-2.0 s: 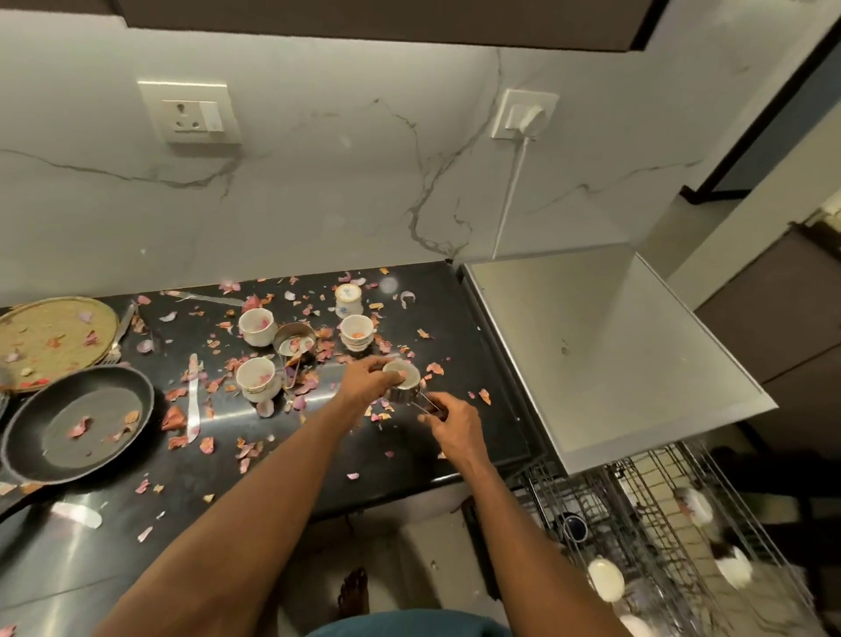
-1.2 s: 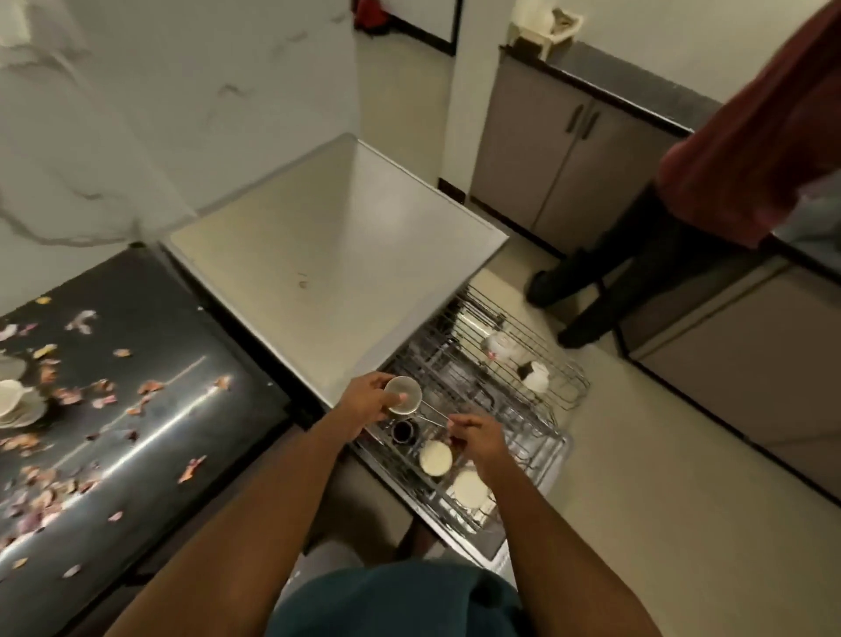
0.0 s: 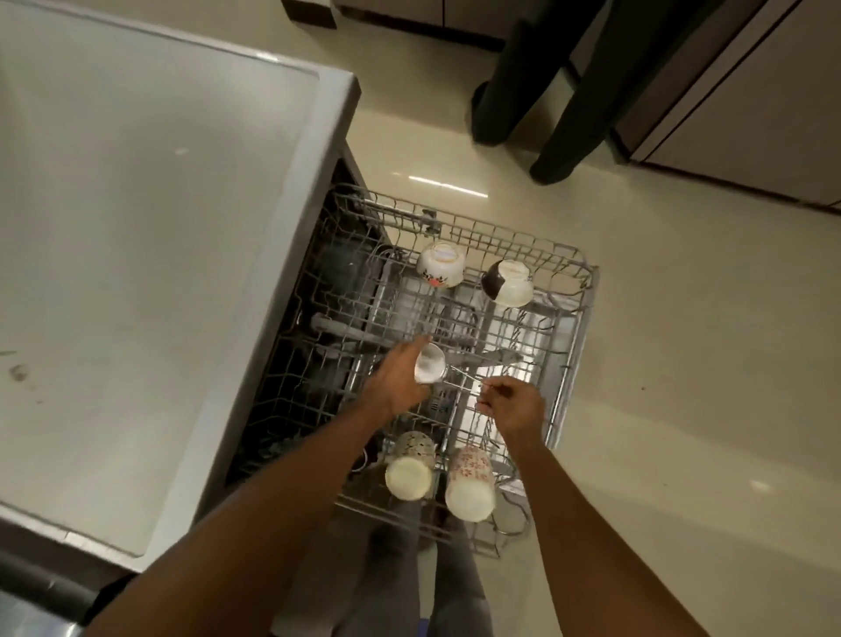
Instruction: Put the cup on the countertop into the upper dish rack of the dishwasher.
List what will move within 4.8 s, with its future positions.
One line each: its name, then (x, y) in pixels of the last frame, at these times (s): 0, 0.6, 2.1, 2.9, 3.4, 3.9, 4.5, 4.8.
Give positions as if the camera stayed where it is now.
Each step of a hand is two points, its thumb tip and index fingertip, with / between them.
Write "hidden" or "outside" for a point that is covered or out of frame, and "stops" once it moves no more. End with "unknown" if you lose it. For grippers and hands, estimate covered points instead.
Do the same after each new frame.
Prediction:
small steel measuring cup: (428, 364) (358, 330) stops
left hand: (432, 392)/(432, 343) (368, 352)/(358, 311) (320, 493)/(314, 454) outside outside outside outside outside
right hand: (489, 395)/(484, 388) (416, 350)/(409, 345) (388, 462)/(377, 456) outside outside outside outside outside

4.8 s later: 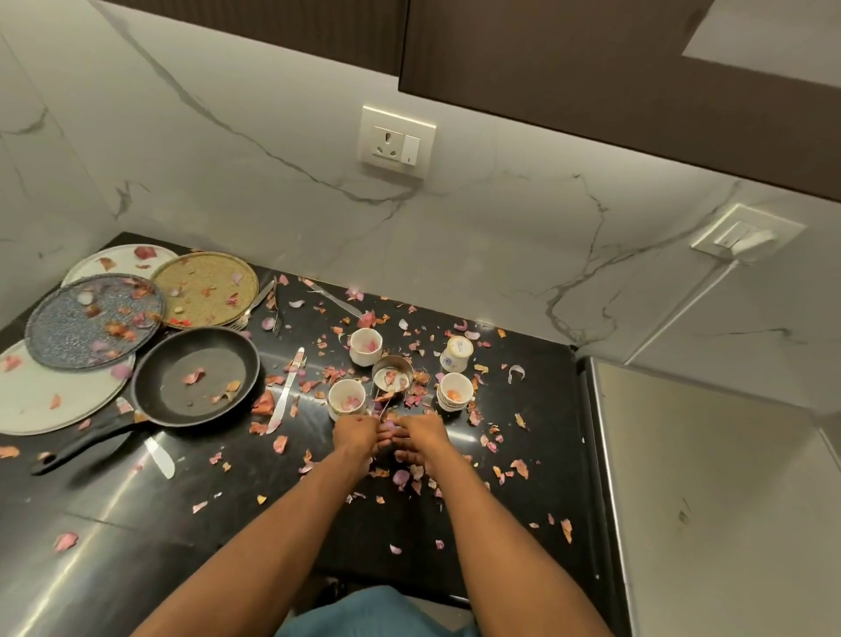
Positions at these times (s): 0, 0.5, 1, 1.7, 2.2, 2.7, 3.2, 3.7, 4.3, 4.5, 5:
larger steel measuring cup: (392, 376) (400, 373) (417, 360) (439, 368) (447, 409) (482, 455) (467, 464) (560, 550) outside outside outside
left hand: (375, 426)/(386, 427) (408, 419)/(414, 411) (417, 429)/(422, 427) (386, 408)/(396, 420) (406, 390)/(414, 401) (470, 422)/(474, 441) (486, 472)/(482, 456) (587, 536)/(574, 544) outside outside outside
right hand: (396, 419)/(394, 426) (398, 398)/(391, 399) (417, 397)/(407, 391) (424, 418)/(410, 416) (449, 440)/(456, 456) (482, 488)/(468, 514) (483, 517)/(496, 508) (565, 621)/(557, 606) outside outside outside

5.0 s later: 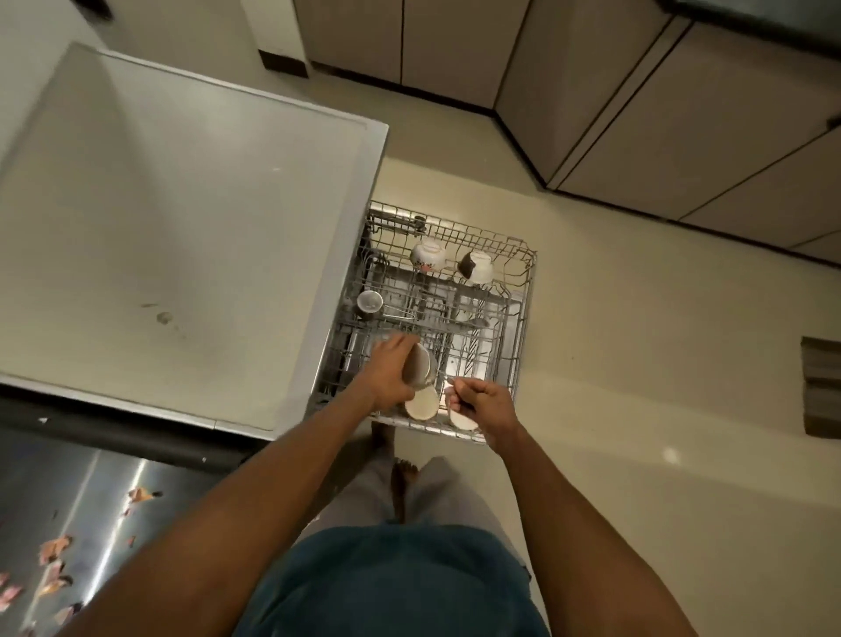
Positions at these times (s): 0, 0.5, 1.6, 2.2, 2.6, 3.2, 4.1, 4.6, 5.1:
larger steel measuring cup: (414, 364) (426, 318) (432, 322) (432, 320) (432, 320) (432, 320) hidden hidden hidden
left hand: (419, 399)/(418, 340) (433, 337)/(429, 296) (448, 336)/(429, 296) (425, 332)/(415, 317) (404, 364)/(403, 370) (282, 529)/(290, 526) outside outside outside
right hand: (456, 390)/(449, 389) (467, 332)/(465, 333) (479, 342)/(481, 332) (483, 345)/(474, 338) (461, 346)/(450, 346) (353, 447)/(352, 453) outside outside outside

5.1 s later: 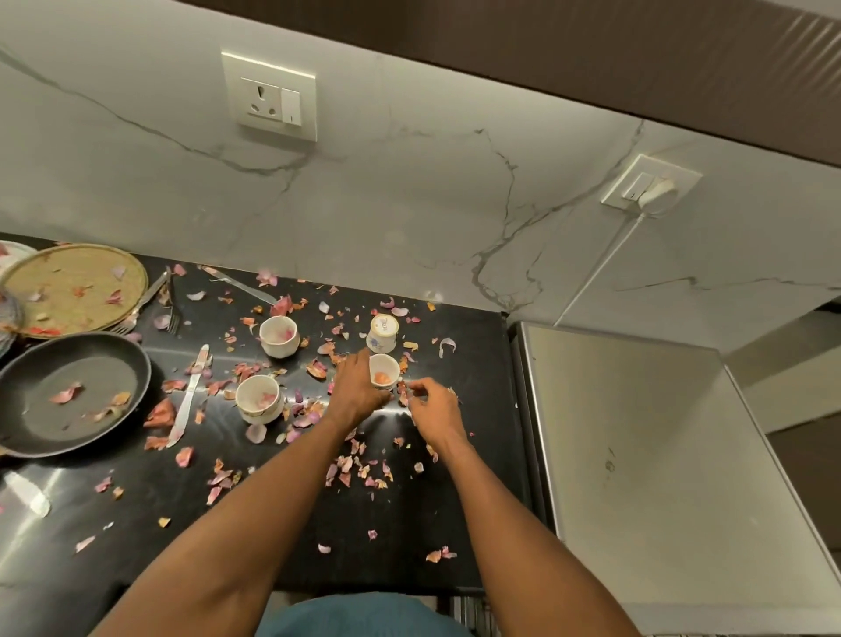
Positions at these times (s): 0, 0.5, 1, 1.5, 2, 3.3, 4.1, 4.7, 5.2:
white patterned teacup: (382, 372) (391, 381) (417, 368) (427, 373) (428, 382) outside outside outside outside
left hand: (395, 399)/(376, 366) (410, 397)/(391, 374) (429, 393)/(410, 352) (435, 401)/(421, 361) (434, 411)/(422, 371) outside outside outside outside
right hand: (410, 394)/(408, 386) (414, 385)/(410, 384) (435, 372)/(413, 376) (431, 357)/(436, 340) (409, 380)/(430, 355) outside outside outside outside

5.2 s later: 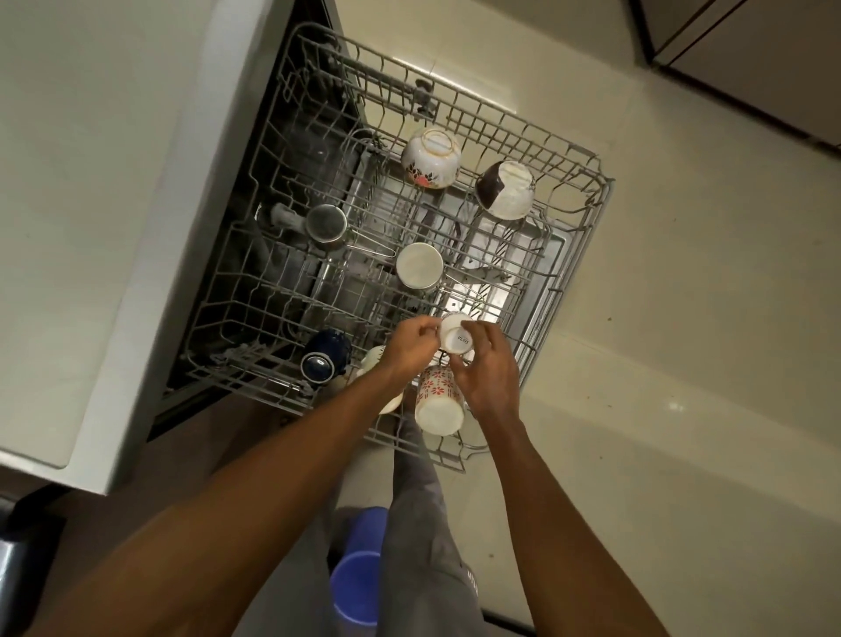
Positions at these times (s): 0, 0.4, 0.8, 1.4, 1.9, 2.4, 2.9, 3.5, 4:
left hand: (433, 339)/(446, 327) (433, 351)/(449, 343) (440, 345)/(449, 341) (409, 359)/(420, 355) (260, 433)/(276, 440) outside outside outside outside
right hand: (455, 360)/(466, 328) (457, 368)/(470, 334) (457, 364)/(469, 330) (447, 358)/(458, 326) (292, 395)/(294, 388) outside/(32, 506) outside outside outside

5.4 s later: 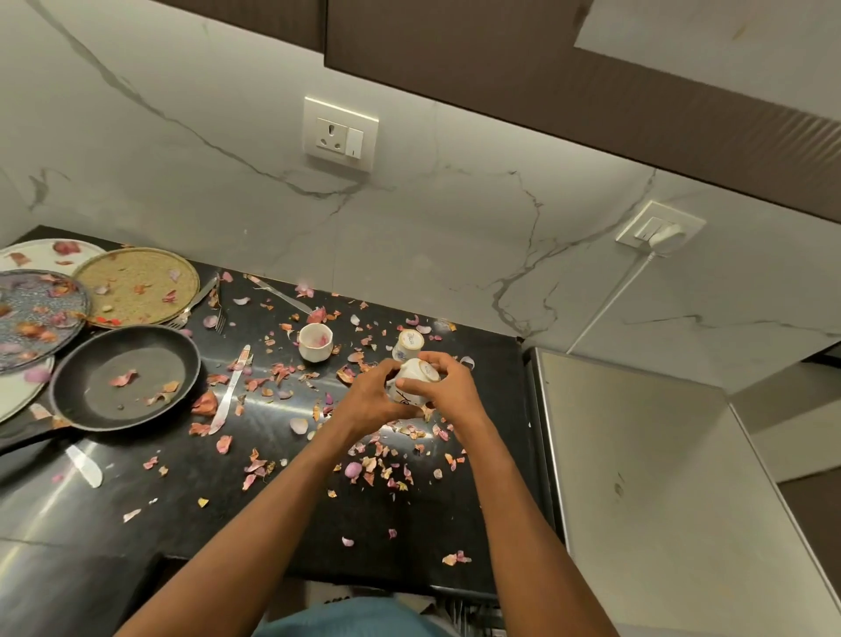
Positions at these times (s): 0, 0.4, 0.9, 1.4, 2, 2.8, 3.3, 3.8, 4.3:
white teacup with handle: (415, 380) (433, 387) (550, 478) outside outside outside outside outside outside
left hand: (420, 413)/(411, 373) (441, 422)/(429, 376) (568, 495)/(554, 459) outside/(722, 628) outside outside outside outside outside
right hand: (398, 382)/(417, 356) (411, 396)/(431, 362) (579, 465)/(542, 483) outside outside outside outside outside outside

